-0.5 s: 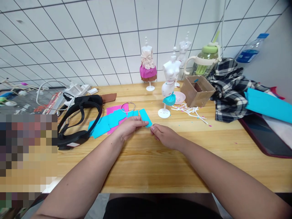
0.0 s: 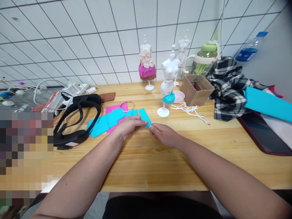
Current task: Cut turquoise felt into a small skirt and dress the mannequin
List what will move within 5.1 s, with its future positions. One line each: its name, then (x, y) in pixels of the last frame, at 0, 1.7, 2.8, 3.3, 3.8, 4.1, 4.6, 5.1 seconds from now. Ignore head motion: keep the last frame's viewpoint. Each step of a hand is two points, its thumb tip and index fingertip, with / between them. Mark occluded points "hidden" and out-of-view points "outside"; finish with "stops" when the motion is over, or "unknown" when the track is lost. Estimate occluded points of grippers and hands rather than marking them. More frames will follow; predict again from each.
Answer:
turquoise felt piece: (145, 117) (143, 112) (141, 112) (144, 114) stops
small black thread snips: (150, 127) (150, 122) (151, 122) (151, 125) (151, 124) (151, 125) (151, 125) (155, 137)
left hand: (151, 123)/(143, 125) (149, 115)/(145, 119) (147, 117)/(137, 119) (151, 121)/(141, 122) (151, 121)/(142, 122) (151, 122)/(142, 122) (150, 122)/(141, 123) (150, 118)/(147, 119)
right hand: (150, 126)/(153, 135) (149, 123)/(149, 129) (152, 123)/(152, 130) (151, 123)/(152, 132) (152, 124)/(152, 132) (151, 125)/(153, 132) (151, 125)/(154, 133) (149, 124)/(148, 129)

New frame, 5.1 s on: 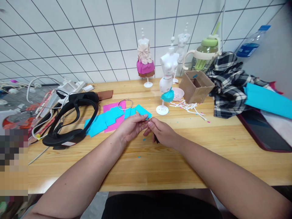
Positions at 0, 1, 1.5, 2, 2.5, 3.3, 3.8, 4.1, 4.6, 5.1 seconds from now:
small black thread snips: (154, 135) (154, 134) (150, 122) (151, 122) (151, 122) (154, 134) (155, 135) (156, 135) (150, 120) (151, 121)
right hand: (147, 123)/(146, 127) (148, 123)/(148, 128) (151, 121)/(151, 129) (152, 121)/(154, 129) (151, 122)/(156, 130) (148, 123)/(149, 127) (148, 123)/(149, 127) (149, 123)/(149, 127) (151, 122)/(153, 129) (153, 120)/(152, 127)

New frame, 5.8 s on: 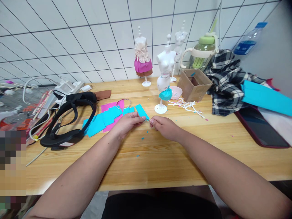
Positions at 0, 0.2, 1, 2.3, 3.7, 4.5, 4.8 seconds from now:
small black thread snips: (150, 120) (150, 120) (150, 121) (159, 115) (150, 118) stops
right hand: (150, 120)/(152, 128) (151, 120)/(152, 127) (150, 121)/(155, 127) (149, 119)/(151, 120) (148, 120)/(148, 123) (153, 116)/(153, 124) (152, 118)/(152, 127)

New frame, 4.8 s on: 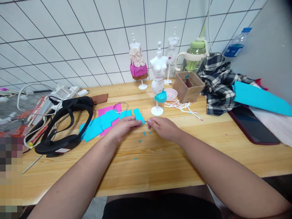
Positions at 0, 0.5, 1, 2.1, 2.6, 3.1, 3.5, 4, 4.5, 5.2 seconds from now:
turquoise felt piece: (139, 116) (139, 116) (139, 117) (123, 107) (123, 105) (129, 110) (132, 110) (128, 108) (129, 109) (132, 108)
small black thread snips: (147, 122) (146, 123) (146, 124) (146, 134) (137, 163) (168, 133) (157, 149) (138, 177) (180, 135) hidden
tiny turquoise felt scraps: (144, 136) (144, 136) (144, 136) (144, 136) (144, 136) (144, 136) (144, 136) (144, 136) (166, 122) (198, 118)
left hand: (144, 122)/(139, 124) (144, 122)/(145, 122) (144, 123)/(145, 123) (130, 109)/(125, 113) (129, 110)/(128, 112) (134, 114)/(130, 119) (136, 115)/(133, 118) (133, 112)/(131, 114) (133, 113)/(131, 117) (135, 113)/(133, 115)
right hand: (148, 121)/(149, 129) (147, 121)/(150, 131) (147, 122)/(152, 131) (140, 138)/(140, 134) (140, 164)/(127, 155) (173, 135)/(164, 126) (193, 124)/(186, 116) (138, 173)/(124, 170) (182, 136)/(172, 125) (181, 119)/(170, 115)

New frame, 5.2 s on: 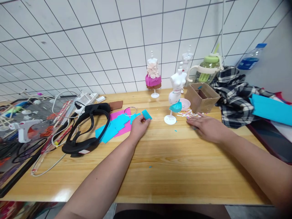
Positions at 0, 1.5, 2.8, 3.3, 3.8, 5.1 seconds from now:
turquoise felt piece: (146, 115) (150, 120) (159, 130) (159, 127) (159, 132) (152, 126)
small black thread snips: hidden (178, 126) (166, 124) (178, 121) (176, 124) (164, 133)
left hand: (150, 120)/(148, 122) (152, 123)/(153, 123) (160, 129)/(158, 130) (154, 126)/(152, 127) (162, 128)/(158, 132) (153, 119)/(151, 122)
right hand: (195, 129)/(184, 124) (175, 126)/(174, 126) (156, 134)/(159, 124) (168, 127)/(169, 124) (166, 131)/(167, 129) (164, 130)/(163, 137)

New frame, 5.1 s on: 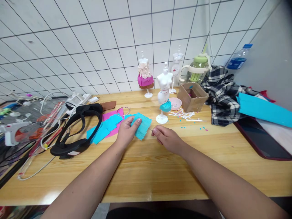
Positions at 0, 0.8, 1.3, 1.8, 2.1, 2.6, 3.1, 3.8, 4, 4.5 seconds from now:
right hand: (153, 130)/(153, 137) (152, 131)/(153, 135) (152, 131)/(153, 135) (156, 127)/(155, 134) (155, 128)/(154, 136) (154, 129)/(154, 137) (152, 132)/(153, 140) (152, 133)/(152, 142) stops

